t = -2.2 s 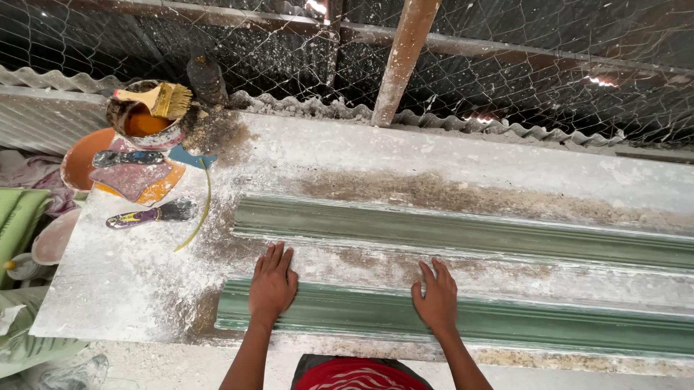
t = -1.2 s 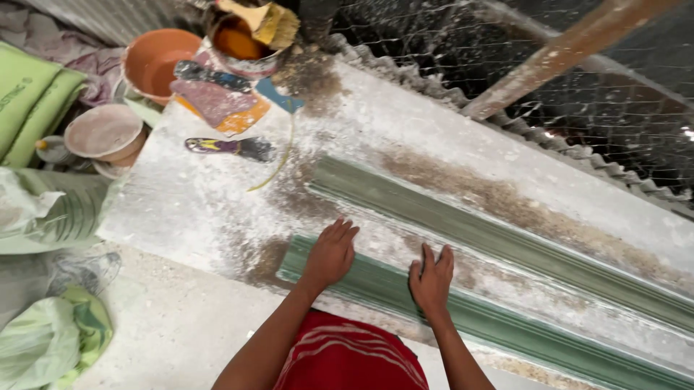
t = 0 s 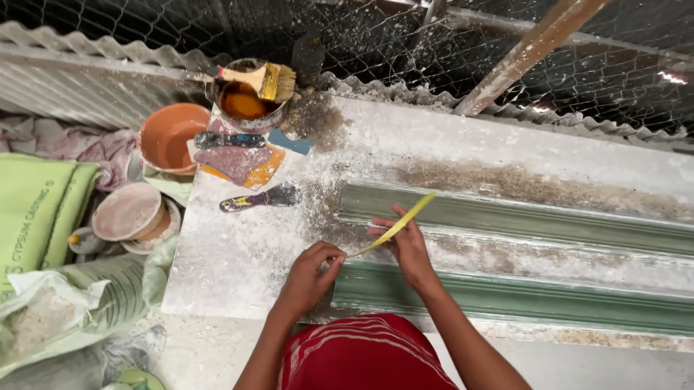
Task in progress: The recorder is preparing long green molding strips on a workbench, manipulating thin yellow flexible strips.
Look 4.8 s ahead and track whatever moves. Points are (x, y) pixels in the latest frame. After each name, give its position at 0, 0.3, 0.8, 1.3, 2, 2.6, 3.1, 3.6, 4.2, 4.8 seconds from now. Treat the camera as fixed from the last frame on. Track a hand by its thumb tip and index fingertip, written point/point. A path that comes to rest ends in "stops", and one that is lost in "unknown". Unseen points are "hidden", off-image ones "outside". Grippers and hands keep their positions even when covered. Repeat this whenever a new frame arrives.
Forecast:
thin yellow plastic strip: (395, 229) (394, 230) (401, 239) (385, 274) (374, 268) (376, 269) (373, 276) (380, 240) (380, 243) (499, 235)
left hand: (340, 260)/(342, 256) (344, 271)/(344, 267) (367, 256)/(369, 243) (382, 252)/(382, 244) (377, 255)/(377, 250) (374, 248)/(379, 244) (375, 247)/(374, 240) (370, 251)/(368, 242) (373, 250)/(369, 242) (268, 239)/(269, 239)
right hand: (397, 223)/(392, 206) (410, 221)/(401, 206) (397, 252)/(396, 249) (385, 262)/(384, 262) (388, 247)/(384, 243) (389, 250)/(388, 239) (382, 248)/(380, 244) (376, 246)/(379, 240) (378, 248)/(380, 243) (548, 219)/(544, 222)

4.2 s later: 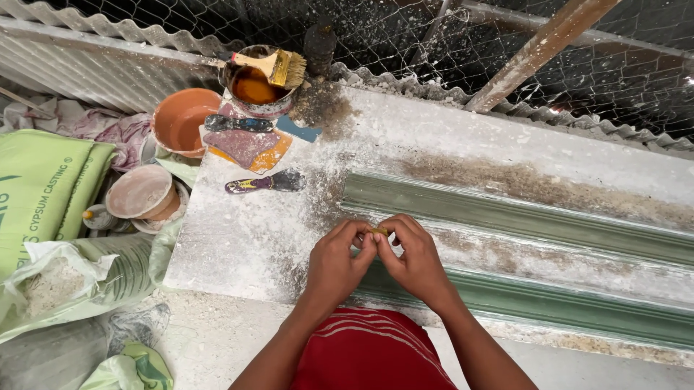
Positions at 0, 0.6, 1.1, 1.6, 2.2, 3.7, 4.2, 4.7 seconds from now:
thin yellow plastic strip: (380, 231) (501, 231) (440, 235) (387, 251) (388, 269) (383, 249) (390, 248) (472, 235)
left hand: (372, 238)/(368, 230) (271, 224)/(273, 224) (258, 211)/(244, 204) (382, 260)/(384, 244) (374, 246)/(374, 236) (356, 239)/(367, 226) (382, 251)/(380, 245) (293, 214)/(294, 212)
right hand: (378, 236)/(380, 231) (552, 217)/(548, 220) (448, 232)/(447, 231) (385, 245)/(394, 246) (385, 250)/(380, 242) (387, 251)/(382, 246) (388, 251)/(385, 246) (517, 236)/(516, 244)

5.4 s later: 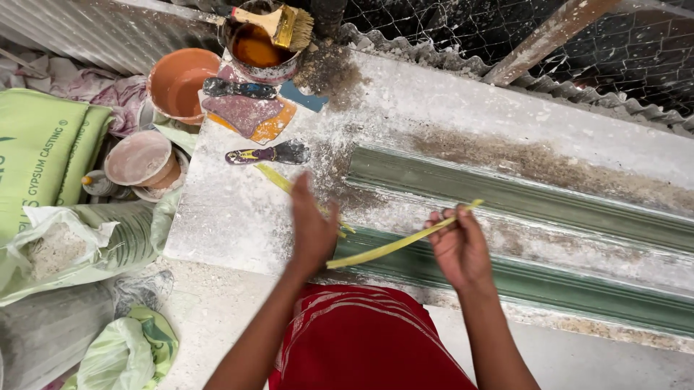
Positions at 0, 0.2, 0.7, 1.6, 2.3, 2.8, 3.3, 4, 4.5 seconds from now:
thin yellow plastic strip: (407, 241) (404, 267) (392, 258) (405, 242) (399, 268) (419, 237) (434, 217) (425, 213) (387, 246)
left hand: (334, 201)/(306, 170) (421, 280)/(424, 234) (384, 225)/(395, 232) (404, 242)/(404, 257) (374, 263)/(396, 244) (374, 228)/(375, 224) (395, 239)/(394, 238) (401, 254)/(397, 246) (401, 297)/(407, 296)
right hand: (463, 210)/(458, 214) (438, 214)/(431, 218) (425, 222)/(414, 231) (414, 228)/(392, 231) (391, 257)/(390, 262) (451, 222)/(433, 211) (407, 232)/(392, 228) (410, 230)/(402, 224) (399, 285)/(394, 287)

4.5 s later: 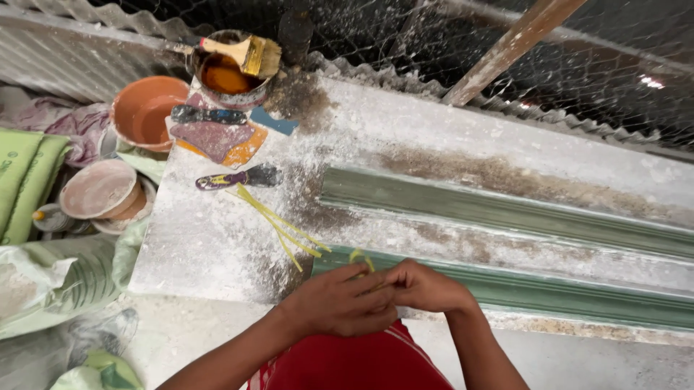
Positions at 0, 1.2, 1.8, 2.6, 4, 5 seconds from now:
thin yellow plastic strip: (363, 263) (370, 263) (383, 260) (384, 258) (398, 250) (407, 249)
left hand: (380, 312)/(385, 310) (365, 243)/(372, 249) (377, 256)/(379, 257) (380, 259)/(380, 257) (397, 252)/(396, 254) (389, 253)/(392, 251)
right hand: (378, 300)/(373, 303) (375, 256)/(374, 248) (382, 261)/(393, 258) (386, 254)/(385, 245) (406, 251)/(410, 249) (390, 258)/(386, 235)

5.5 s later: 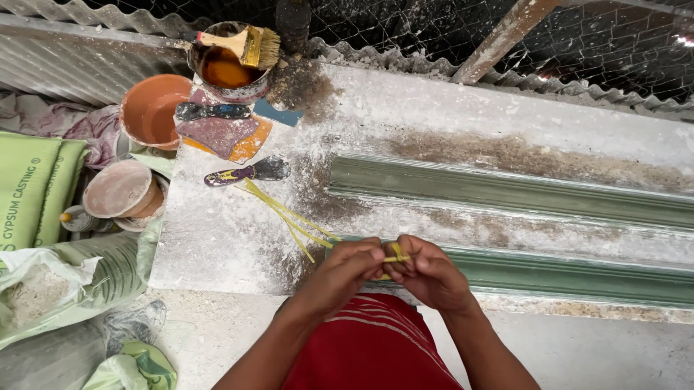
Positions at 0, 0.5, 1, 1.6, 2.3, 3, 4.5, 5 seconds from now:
thin yellow plastic strip: (396, 258) (367, 250) (393, 243) (393, 238) (448, 237) (498, 237) (441, 247) (466, 240)
left hand: (378, 252)/(375, 271) (355, 247)/(366, 246) (377, 266)/(388, 262) (371, 251)/(390, 255) (443, 223)/(447, 218) (498, 255)/(489, 257) (440, 221)/(433, 214) (465, 256)/(470, 263)
right hand: (424, 259)/(412, 266) (386, 255)/(383, 253) (409, 240)/(408, 234) (422, 236)/(420, 231) (470, 261)/(471, 261) (514, 244)/(512, 241) (475, 261)/(479, 261) (493, 234)/(484, 234)

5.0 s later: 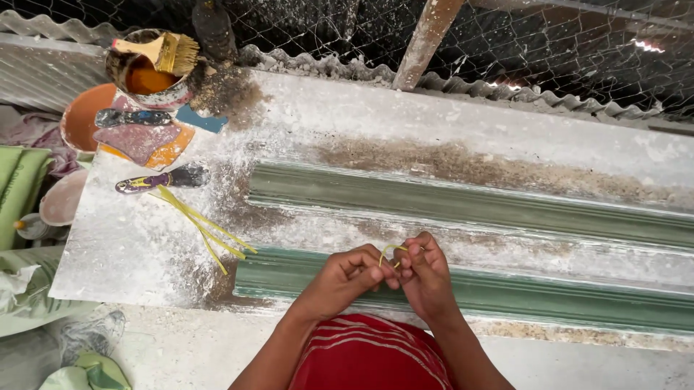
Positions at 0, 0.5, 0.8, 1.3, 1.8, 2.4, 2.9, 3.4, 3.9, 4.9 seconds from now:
thin yellow plastic strip: (390, 252) (368, 255) (378, 253) (396, 244) (372, 224) (290, 188) stops
thin yellow plastic strip: (215, 225) (215, 225) (215, 225) (215, 225) (215, 225) (215, 225) (208, 226) (308, 238) (400, 251) (390, 264)
left hand: (379, 271)/(387, 278) (364, 237)/(357, 226) (358, 253)/(362, 263) (355, 228)/(359, 231) (351, 230)/(354, 233) (266, 209)/(259, 202) (230, 245)/(237, 234) (322, 247)/(324, 241) (376, 260)/(377, 257) (367, 250)/(370, 251)
right hand: (418, 247)/(411, 247) (390, 267)/(390, 266) (400, 240)/(400, 236) (404, 240)/(405, 233) (386, 249)/(387, 235) (388, 251)/(383, 246) (389, 249)/(383, 246) (371, 259)/(354, 264) (416, 231)/(404, 244) (397, 241)/(383, 252)

